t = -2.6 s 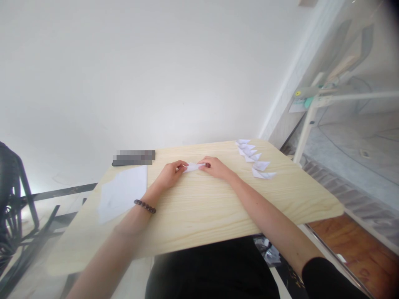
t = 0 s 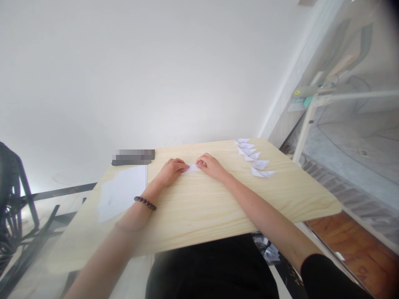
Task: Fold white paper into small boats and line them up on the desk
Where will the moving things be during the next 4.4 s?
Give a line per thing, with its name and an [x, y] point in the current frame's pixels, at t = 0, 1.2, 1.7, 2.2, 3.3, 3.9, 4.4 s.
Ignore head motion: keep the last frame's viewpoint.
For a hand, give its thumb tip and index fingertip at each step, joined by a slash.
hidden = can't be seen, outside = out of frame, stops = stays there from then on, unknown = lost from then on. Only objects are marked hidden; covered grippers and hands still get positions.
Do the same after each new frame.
right hand: [199, 166]/[197, 165] [206, 168]/[199, 159] [201, 169]/[196, 167] [197, 172]/[194, 169] [195, 168]/[192, 168] [192, 167]/[190, 168] [195, 164]/[193, 164]

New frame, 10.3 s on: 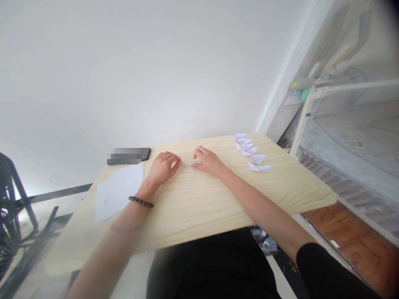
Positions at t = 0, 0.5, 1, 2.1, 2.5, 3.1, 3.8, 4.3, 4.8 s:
partly folded white paper: [186, 164] [186, 163] [187, 163] [186, 163] [186, 162] [185, 157] stops
right hand: [192, 166]/[194, 160] [192, 162]/[191, 163] [198, 158]/[195, 159] [194, 164]/[193, 163] [193, 162]/[192, 163] [193, 158]/[190, 157] [190, 162]/[187, 162] [193, 159]/[189, 157] [192, 159]/[188, 157]

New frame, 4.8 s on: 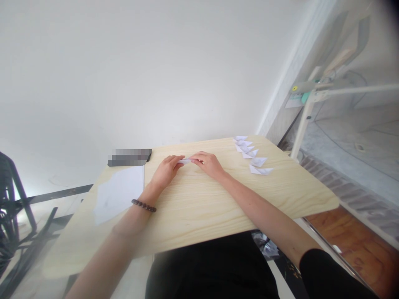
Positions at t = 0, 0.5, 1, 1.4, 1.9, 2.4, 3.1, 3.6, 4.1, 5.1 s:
partly folded white paper: [187, 160] [187, 163] [186, 162] [186, 160] [187, 161] [187, 161] [187, 161] [185, 163] [180, 171] [182, 173]
left hand: [183, 165]/[186, 158] [186, 165]/[187, 162] [186, 164]/[183, 161] [184, 164]/[184, 164] [185, 165]/[186, 165] [184, 164]/[187, 160] [186, 165]/[187, 161] [186, 164]/[186, 163] stops
right hand: [193, 162]/[189, 159] [193, 163]/[190, 163] [193, 162]/[191, 160] [193, 164]/[187, 160] [192, 163]/[188, 163] [193, 162]/[189, 161] [192, 162]/[189, 162] [192, 163]/[190, 163] [192, 163]/[188, 164] [191, 165]/[191, 169]

